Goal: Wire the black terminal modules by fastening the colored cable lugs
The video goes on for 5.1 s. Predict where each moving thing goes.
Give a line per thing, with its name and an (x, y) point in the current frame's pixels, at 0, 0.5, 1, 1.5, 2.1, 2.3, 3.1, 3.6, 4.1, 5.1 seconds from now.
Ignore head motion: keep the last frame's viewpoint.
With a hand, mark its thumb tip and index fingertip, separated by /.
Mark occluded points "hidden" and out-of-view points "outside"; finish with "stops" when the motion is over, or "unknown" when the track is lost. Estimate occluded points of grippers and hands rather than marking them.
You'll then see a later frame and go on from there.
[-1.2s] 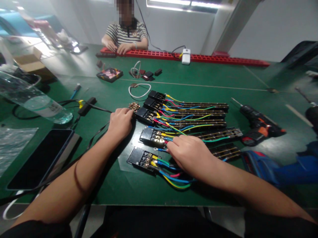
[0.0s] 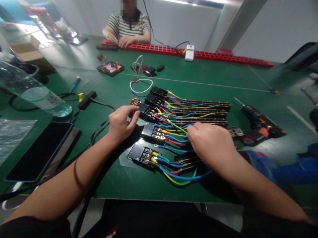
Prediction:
left hand: (138, 113)/(138, 109) (141, 115)/(141, 112) (144, 117)/(144, 115) (147, 124)/(149, 121) (149, 126)/(151, 123) (149, 126)/(151, 123) (147, 123)/(149, 119) (147, 124)/(150, 120) (145, 123)/(150, 120) (146, 120)/(150, 117)
right hand: (191, 134)/(193, 138) (200, 131)/(204, 134) (182, 130)/(182, 132) (180, 128)/(181, 131) (173, 131)/(177, 132) (173, 131)/(176, 133) (173, 131)/(178, 135) stops

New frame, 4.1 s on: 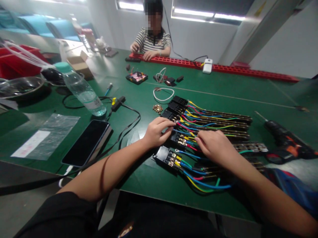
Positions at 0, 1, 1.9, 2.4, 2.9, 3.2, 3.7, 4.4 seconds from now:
left hand: (171, 129)/(176, 126) (172, 126)/(175, 123) (169, 125)/(174, 122) (169, 125)/(174, 122) (170, 125)/(175, 123) (173, 124)/(174, 122) (157, 121)/(157, 123) (159, 137)/(156, 137)
right hand: (196, 138)/(200, 142) (197, 138)/(202, 143) (198, 142)/(202, 148) (198, 142)/(202, 149) (196, 145)/(200, 150) stops

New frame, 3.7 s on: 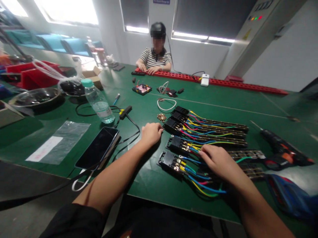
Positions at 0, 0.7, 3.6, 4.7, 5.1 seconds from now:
left hand: (162, 129)/(161, 130) (165, 143)/(162, 143) (109, 142)/(88, 128) (113, 146)/(96, 130) (101, 159)/(92, 147)
right hand: (200, 151)/(202, 157) (199, 151)/(202, 156) (197, 149)/(199, 152) (204, 155)/(203, 151) (204, 155)/(204, 151)

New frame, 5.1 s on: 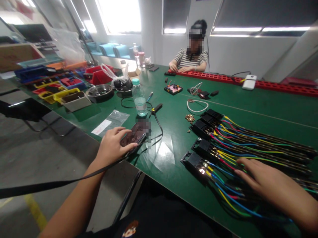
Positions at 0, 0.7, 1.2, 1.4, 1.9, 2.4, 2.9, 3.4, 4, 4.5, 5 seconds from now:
left hand: (136, 143)/(131, 132) (135, 150)/(128, 137) (138, 150)/(131, 138) (137, 149)/(131, 138) (137, 149)/(131, 138) (138, 149)/(128, 135) (138, 149)/(127, 135) (138, 148)/(125, 134) (137, 147)/(123, 133) (136, 146)/(123, 133) (137, 147)/(121, 139)
right hand: (237, 168)/(237, 164) (238, 172)/(238, 166) (240, 176)/(239, 167) (240, 176)/(239, 167) (240, 176)/(239, 168) (240, 176)/(239, 167) (239, 176)/(238, 167) (239, 176)/(238, 168) (239, 176)/(239, 167) (242, 178)/(239, 169) (246, 182)/(242, 172)

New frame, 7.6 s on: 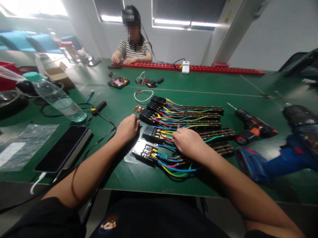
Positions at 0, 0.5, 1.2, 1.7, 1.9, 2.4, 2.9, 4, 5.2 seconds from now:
left hand: (139, 121)/(137, 121) (144, 121)/(145, 120) (150, 125)/(149, 123) (151, 126)/(150, 123) (150, 126)/(150, 124) (150, 125)/(150, 121) (149, 126)/(148, 123) (149, 126)/(148, 122) (154, 126)/(155, 124)
right hand: (174, 139)/(176, 141) (174, 134)/(176, 136) (171, 136)/(172, 138) stops

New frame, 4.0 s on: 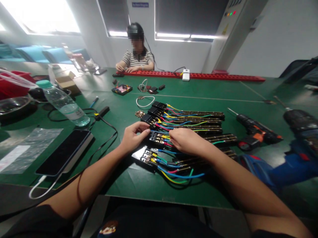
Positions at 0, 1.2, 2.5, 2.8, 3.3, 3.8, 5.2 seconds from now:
left hand: (150, 131)/(149, 127) (154, 131)/(155, 129) (160, 136)/(161, 136) (160, 135)/(161, 135) (160, 136)/(161, 136) (160, 138)/(160, 135) (154, 143)/(161, 136)

